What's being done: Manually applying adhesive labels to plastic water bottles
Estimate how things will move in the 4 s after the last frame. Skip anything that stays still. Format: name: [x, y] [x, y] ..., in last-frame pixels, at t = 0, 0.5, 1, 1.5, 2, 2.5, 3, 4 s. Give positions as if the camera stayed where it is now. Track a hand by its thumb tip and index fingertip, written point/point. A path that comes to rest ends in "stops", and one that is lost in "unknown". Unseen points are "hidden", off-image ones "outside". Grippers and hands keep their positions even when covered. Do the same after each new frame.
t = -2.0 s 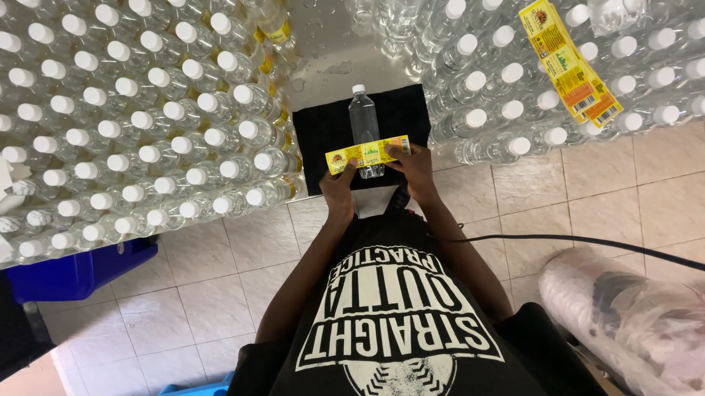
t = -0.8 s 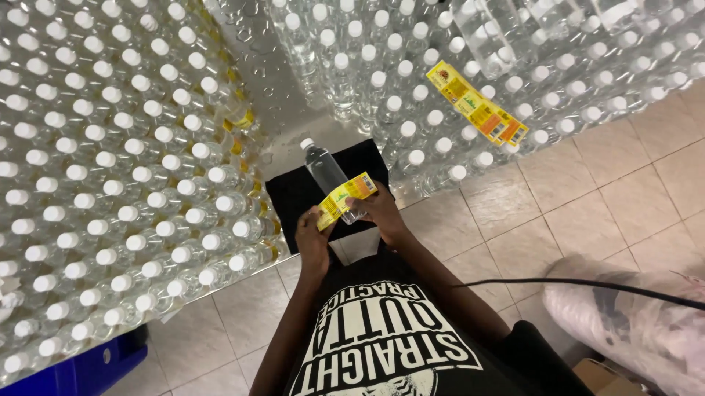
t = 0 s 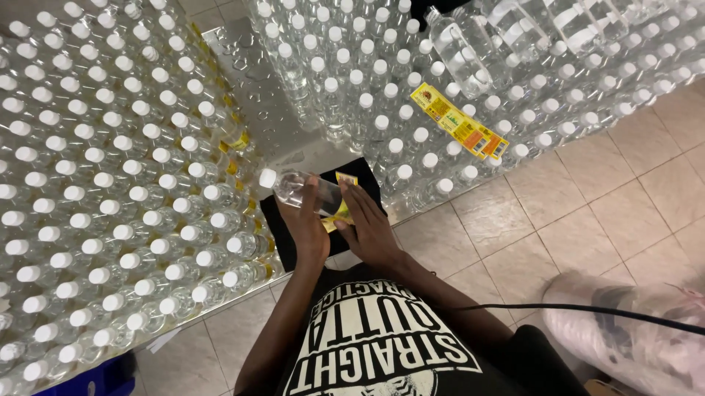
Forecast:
clear plastic water bottle: [308, 194] [323, 195] [364, 189] [371, 201] [315, 195] [239, 144] [239, 151] [239, 151]
yellow adhesive label: [343, 206] [351, 218] [340, 208] [342, 204] [314, 211] [279, 186] [251, 166] [251, 166]
left hand: [317, 177]/[293, 170] [339, 188]/[315, 171] [369, 212]/[336, 179] [353, 208]/[332, 183] [338, 229]/[316, 209] [344, 250]/[322, 223] [341, 258]/[323, 224] [348, 268]/[320, 224]
right hand: [333, 220]/[339, 185] [353, 217]/[351, 180] [359, 207]/[376, 175] [348, 222]/[367, 186] [318, 211]/[323, 177] [237, 164]/[244, 130] [328, 114]/[339, 77] [309, 194]/[324, 172]

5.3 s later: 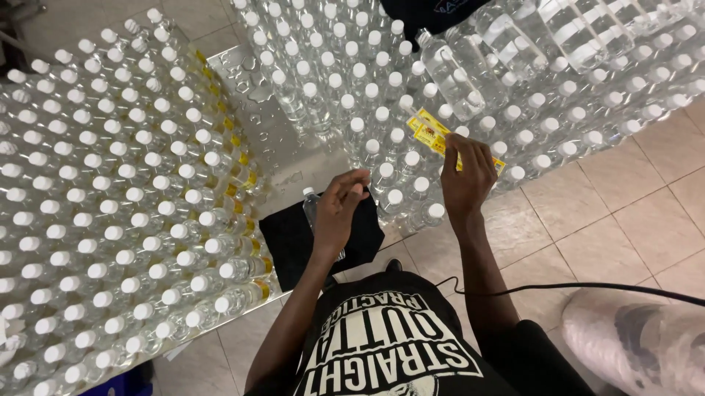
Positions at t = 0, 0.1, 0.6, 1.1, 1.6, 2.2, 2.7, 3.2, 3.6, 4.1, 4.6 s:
yellow adhesive label: [446, 139] [446, 138] [385, 183] [372, 206] [370, 217] [374, 218] [394, 204] [379, 199] [370, 224] [386, 205] [370, 226]
white label backing strip: hidden hidden hidden hidden hidden hidden hidden hidden hidden [350, 204] [364, 249]
left hand: [360, 185]/[364, 170] [369, 193]/[373, 178] [349, 187]/[346, 167] [356, 201]/[357, 193] [357, 205]/[357, 195] [354, 208]/[356, 202] [372, 232]/[364, 209] [358, 217]/[357, 210] [351, 218]/[352, 210] [332, 209]/[333, 206] [359, 216]/[361, 203]
right hand: [447, 140]/[444, 139] [447, 140]/[444, 139] [399, 186]/[402, 175] [358, 207]/[363, 189] [363, 209]/[369, 194] [363, 219]/[366, 193] [430, 180]/[440, 175] [355, 222]/[355, 204] [357, 222]/[357, 206] [400, 211]/[397, 207] [376, 220]/[378, 207]

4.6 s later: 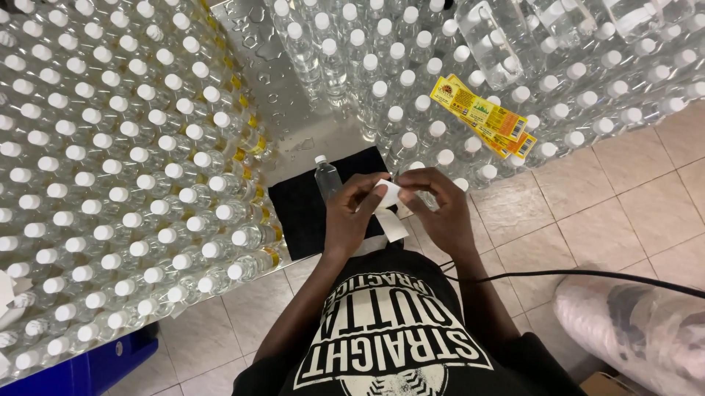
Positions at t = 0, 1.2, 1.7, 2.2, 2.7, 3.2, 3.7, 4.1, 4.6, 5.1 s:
yellow adhesive label: [394, 198] [342, 176] [359, 172] [353, 191] [326, 201] [344, 212] [346, 198] [340, 206] [336, 212] [334, 213]
white label backing strip: [388, 222] [226, 208] outside hidden hidden hidden hidden hidden hidden hidden
left hand: [383, 187]/[385, 173] [161, 222]/[175, 217] outside [81, 313]/[94, 304] [322, 197]/[321, 185] [339, 210]/[322, 178] [352, 218]/[347, 210] [332, 211]/[331, 215] [329, 215]/[323, 219] [327, 216]/[325, 222]
right hand: [401, 192]/[404, 178] [392, 172]/[388, 167] [377, 175]/[380, 167] [368, 193]/[367, 183] [326, 208]/[324, 184] [345, 202]/[347, 195] [361, 194]/[365, 188] [358, 200]/[362, 199] [348, 205]/[354, 205] [347, 208]/[354, 206]

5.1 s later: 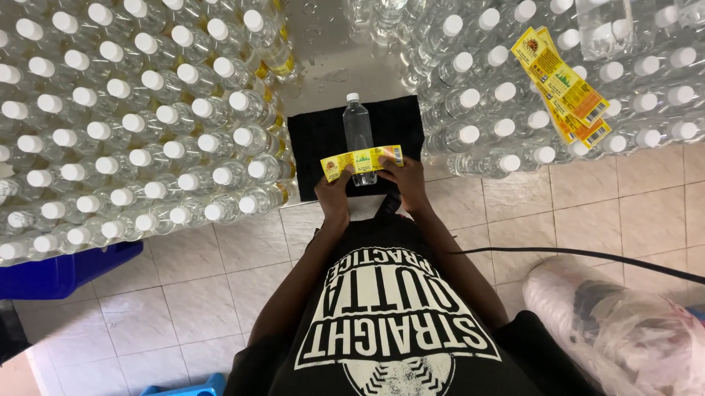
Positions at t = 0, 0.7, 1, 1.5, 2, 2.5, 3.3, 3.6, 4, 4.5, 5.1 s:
clear plastic water bottle: [359, 139] [359, 139] [359, 139] [359, 140] [372, 121] [346, 140] [373, 155] [381, 155] [444, 155] [464, 162] [434, 184]
yellow adhesive label: [361, 161] [362, 162] [362, 163] [357, 160] [384, 157] [382, 150] [403, 181] [405, 178] [400, 169] [405, 150] [394, 187]
left hand: [355, 163]/[350, 169] [355, 164]/[351, 170] [356, 165]/[350, 169] [356, 164]/[348, 167] [327, 160]/[310, 122] [340, 116]/[308, 102] [397, 141]/[360, 115] [420, 162]/[383, 117] [451, 193]/[430, 139] [419, 176]/[409, 145] [416, 198]/[405, 160]
right hand: [377, 158]/[382, 157] [376, 159]/[381, 157] [374, 161]/[380, 156] [366, 160]/[377, 156] [390, 171]/[410, 126] [396, 175]/[427, 139] [380, 190]/[407, 128] [393, 193]/[418, 141] [432, 165]/[449, 135] [419, 171]/[441, 145] [402, 213]/[438, 144]

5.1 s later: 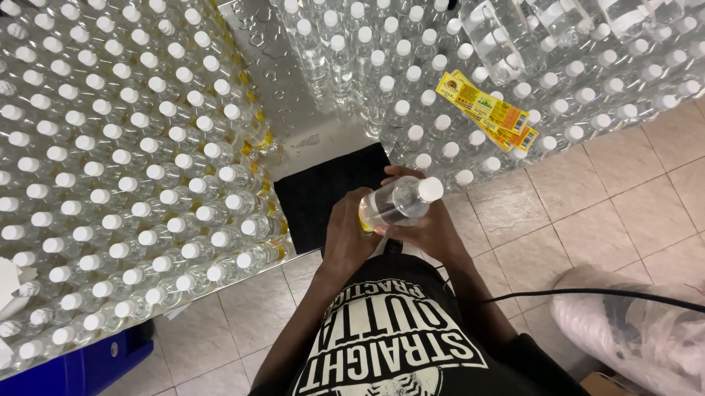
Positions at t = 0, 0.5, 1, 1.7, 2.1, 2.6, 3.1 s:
clear plastic water bottle: [397, 205] [367, 180] [268, 156] stops
yellow adhesive label: [367, 217] [342, 197] [307, 182] [274, 167] stops
clear plastic water bottle: hidden hidden hidden hidden [325, 47] [326, 104] [354, 179]
left hand: [389, 223]/[371, 191] [358, 236]/[337, 210] [356, 230]/[333, 207] [354, 238]/[329, 210] [353, 237]/[330, 209] [353, 237]/[328, 210] [343, 234]/[328, 211]
right hand: [372, 233]/[388, 170] [350, 211]/[356, 166] [265, 172]/[267, 139] [324, 94]/[326, 64] [312, 56]/[317, 14] [308, 94]/[324, 68] [337, 152]/[353, 138]

